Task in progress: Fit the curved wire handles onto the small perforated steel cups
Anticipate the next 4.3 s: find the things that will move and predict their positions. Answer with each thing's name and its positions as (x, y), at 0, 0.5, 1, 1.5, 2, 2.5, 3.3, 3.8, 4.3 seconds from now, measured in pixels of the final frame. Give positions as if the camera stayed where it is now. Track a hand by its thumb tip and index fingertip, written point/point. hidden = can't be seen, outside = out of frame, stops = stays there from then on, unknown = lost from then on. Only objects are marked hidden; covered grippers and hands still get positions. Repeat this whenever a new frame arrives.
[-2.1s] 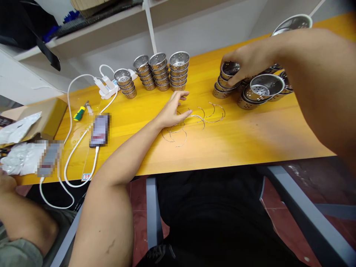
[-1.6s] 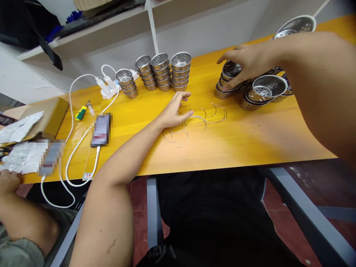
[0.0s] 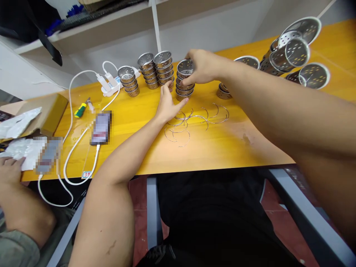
small perforated steel cup: hidden (186, 77) (196, 85) (185, 95) (178, 93) (174, 92) (173, 86) (174, 87) (176, 86)
small perforated steel cup: (186, 69) (191, 72) (201, 84) (192, 93) (194, 91) (193, 90) (191, 95) stops
stack of perforated steel cups: (185, 85) (180, 93) (191, 74) stops
left hand: (188, 99)/(174, 79) (187, 100)/(181, 81) (179, 94)/(171, 79) (190, 110)/(188, 85) (185, 103)/(179, 85) (180, 99)/(171, 83) (182, 92)/(170, 76) (181, 94)/(170, 77) (182, 94)/(172, 75)
right hand: (178, 87)/(179, 63) (178, 94)/(172, 63) (182, 100)/(187, 66) (178, 108)/(183, 84) (179, 105)/(184, 81) (180, 102)/(186, 82) (188, 104)/(187, 89) (186, 118)/(185, 122) (187, 119)/(189, 121)

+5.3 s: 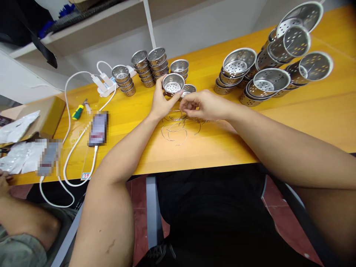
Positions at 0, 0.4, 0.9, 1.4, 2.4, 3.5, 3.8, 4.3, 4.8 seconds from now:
small perforated steel cup: (173, 85) (170, 87) (171, 88) (180, 93) (181, 94) stops
curved wire handle: (181, 108) (180, 108) (182, 97) (188, 90) (189, 90) (185, 92) (186, 94) (184, 97) (183, 98)
left hand: (179, 95)/(168, 75) (181, 95)/(168, 78) (182, 100)/(170, 78) (190, 108)/(181, 81) (190, 108)/(181, 83) (188, 106)/(183, 86) (186, 106)/(184, 89) (190, 108)/(185, 90) (189, 107)/(184, 91)
right hand: (183, 116)/(182, 113) (183, 115)/(181, 114) (178, 100)/(182, 97) (181, 89)/(184, 88) (181, 88)/(183, 87) (179, 95)/(182, 95) (188, 102)/(187, 99) (183, 107)/(188, 100) (180, 105)/(188, 100)

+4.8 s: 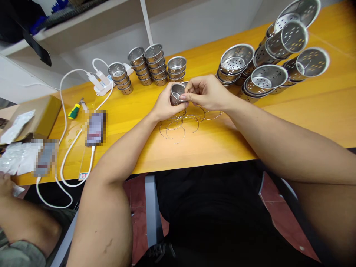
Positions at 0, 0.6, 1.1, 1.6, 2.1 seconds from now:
small perforated steel cup: (178, 94) (176, 90) (175, 90) (180, 91) (204, 61)
curved wire handle: (180, 96) (184, 89) (181, 91) (184, 91) (207, 61)
left hand: (187, 105)/(182, 88) (186, 98)/(177, 81) (185, 97)/(176, 78) (190, 102)/(180, 78) (185, 106)/(180, 93)
right hand: (178, 103)/(186, 98) (179, 96)/(183, 87) (177, 103)/(178, 97) (176, 109)/(174, 83) (192, 83)/(201, 37)

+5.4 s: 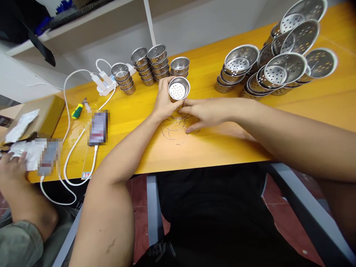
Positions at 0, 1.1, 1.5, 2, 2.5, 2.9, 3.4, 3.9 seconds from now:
small perforated steel cup: (179, 89) (174, 86) (174, 86) (173, 87) (172, 87) (172, 84) (172, 86) (172, 84)
curved wire handle: hidden (183, 111) (183, 107) (184, 107) (183, 106) (187, 101) (187, 95) (186, 95)
left hand: (186, 97)/(176, 79) (182, 93)/(170, 75) (182, 93)/(170, 76) (183, 95)/(170, 78) (184, 93)/(171, 80) (182, 92)/(169, 74) (184, 93)/(173, 76) (182, 91)/(170, 72)
right hand: (185, 129)/(178, 116) (183, 113)/(185, 113) (181, 108)/(181, 108) (179, 109)/(186, 107) (180, 110)/(184, 107) (180, 101)/(188, 100) (182, 96)/(190, 94) (182, 97)/(189, 95)

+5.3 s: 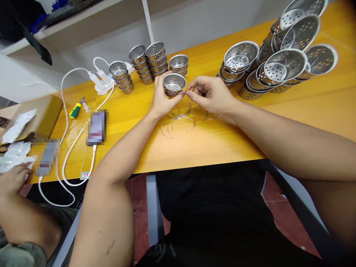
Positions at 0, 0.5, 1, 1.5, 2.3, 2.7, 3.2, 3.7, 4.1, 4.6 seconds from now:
small perforated steel cup: (174, 85) (174, 86) (175, 85) (176, 88) (178, 91) (178, 90) (181, 91) (183, 93) stops
left hand: (184, 93)/(173, 73) (183, 96)/(172, 75) (182, 96)/(173, 74) (182, 98)/(175, 76) (187, 99)/(180, 82) (187, 99)/(178, 81) (189, 103)/(182, 81) (191, 106)/(185, 82) (192, 105)/(185, 84) (191, 108)/(185, 84)
right hand: (179, 97)/(186, 95) (180, 98)/(185, 96) (179, 99)/(184, 97) (179, 102)/(185, 102) (179, 97)/(186, 95) (184, 90)/(188, 90) (182, 90)/(189, 90) (181, 90)/(190, 89) (182, 90)/(188, 91) (184, 91)/(190, 90)

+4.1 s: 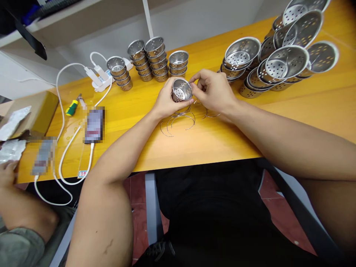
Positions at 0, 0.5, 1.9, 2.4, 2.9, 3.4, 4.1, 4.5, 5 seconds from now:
small perforated steel cup: (181, 90) (183, 91) (176, 88) (180, 91) (181, 92) (179, 85) (178, 85) (179, 86) (176, 85)
left hand: (191, 103)/(185, 82) (191, 106)/(185, 82) (185, 95)/(183, 84) (189, 105)/(185, 85) (190, 104)/(186, 86) (188, 97)/(183, 72) (187, 95)/(181, 73) (185, 96)/(179, 74) (184, 95)/(177, 72)
right hand: (181, 87)/(188, 88) (184, 88)/(189, 88) (182, 89)/(187, 86) (184, 90)/(193, 87) (179, 94)/(191, 90) (181, 86)/(189, 78) (180, 96)/(179, 79) (180, 104)/(175, 77) (180, 99)/(180, 92)

